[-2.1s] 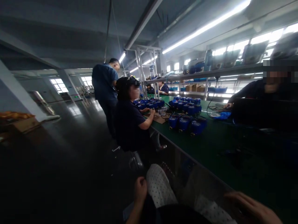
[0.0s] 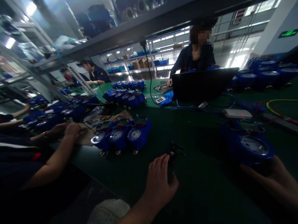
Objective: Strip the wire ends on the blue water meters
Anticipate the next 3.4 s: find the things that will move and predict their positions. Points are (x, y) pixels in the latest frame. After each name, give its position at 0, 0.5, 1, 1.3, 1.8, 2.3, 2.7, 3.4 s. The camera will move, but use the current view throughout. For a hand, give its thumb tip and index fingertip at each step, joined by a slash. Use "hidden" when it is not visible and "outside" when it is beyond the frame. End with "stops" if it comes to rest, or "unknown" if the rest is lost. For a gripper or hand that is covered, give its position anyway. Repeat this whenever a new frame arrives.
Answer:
green and black wire stripper: (173, 159) (155, 158) (152, 155) (149, 155) stops
blue water meter: (249, 146) (225, 158) (200, 171) (175, 180) (173, 178) (178, 192) (173, 191) (165, 210)
left hand: (171, 175)/(169, 156) (153, 175)/(148, 160) (152, 174)/(149, 161) (156, 187)/(155, 166) (158, 190)/(157, 168) (163, 202)/(164, 180) (159, 202)/(160, 181) (155, 211)/(161, 182)

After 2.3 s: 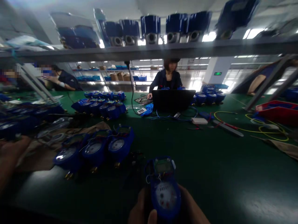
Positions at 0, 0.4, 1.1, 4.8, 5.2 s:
green and black wire stripper: (134, 163) (134, 163) (134, 163) (127, 191) (122, 210)
blue water meter: (164, 190) (160, 188) (155, 205) hidden (154, 192)
left hand: (152, 202)/(151, 183) (148, 201)/(148, 183) (147, 207)/(149, 183) (119, 206)/(119, 200) (124, 219)/(125, 203)
right hand: (169, 223)/(169, 182) (182, 195)/(180, 178) (151, 180)/(139, 180) unknown

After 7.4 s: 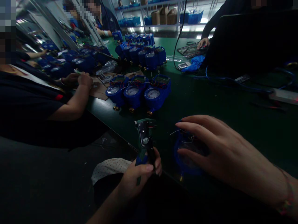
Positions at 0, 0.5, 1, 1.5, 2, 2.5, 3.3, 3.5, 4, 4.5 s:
green and black wire stripper: (146, 143) (150, 152) (157, 159) (164, 159) (163, 157) (152, 151) (126, 143) (114, 146) (92, 158) (106, 164)
blue water meter: (190, 152) (189, 152) (191, 153) (193, 154) (193, 153) (192, 152) (191, 150) (188, 149) (128, 134) (115, 127)
left hand: (151, 167)/(158, 154) (152, 188)/(160, 161) (157, 203)/(175, 178) (165, 194)/(180, 182) (163, 187)/(176, 180) (153, 187)/(168, 165) (127, 159)/(134, 145) (117, 164)/(125, 148) (94, 178)/(106, 158) (102, 193)/(116, 165)
right hand: (186, 148)/(180, 127) (198, 147)/(189, 143) (189, 144)/(186, 142) (192, 144)/(190, 144) (190, 142)/(189, 142) (191, 143)/(188, 141) (197, 151)/(206, 148) (189, 150)/(202, 147) (127, 131)/(136, 125) (114, 124)/(123, 121)

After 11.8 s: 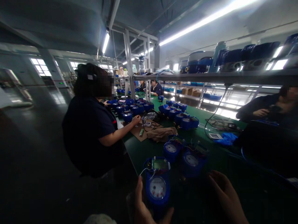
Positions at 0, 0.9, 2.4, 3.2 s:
blue water meter: (158, 184) (147, 138) stops
blue water meter: (172, 149) (172, 149) (166, 137) (166, 138)
left hand: (162, 203)/(140, 181) (151, 148)/(141, 137) (167, 147)/(160, 139) (189, 180)/(176, 154)
right hand: (210, 175)/(212, 173) (209, 176)/(210, 172) (208, 181)/(207, 174) (207, 181)/(207, 174)

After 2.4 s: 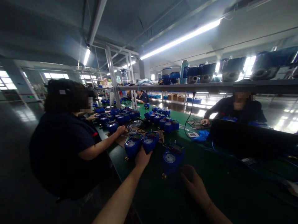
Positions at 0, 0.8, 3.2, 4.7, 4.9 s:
blue water meter: (172, 159) (168, 161) (134, 169) stops
blue water meter: (174, 126) (174, 126) (192, 162) outside outside
left hand: (151, 151)/(144, 145) (168, 176)/(157, 155) (156, 184)/(156, 178) unknown
right hand: (182, 174)/(184, 168) (182, 174)/(184, 168) (198, 159)/(194, 160) outside outside

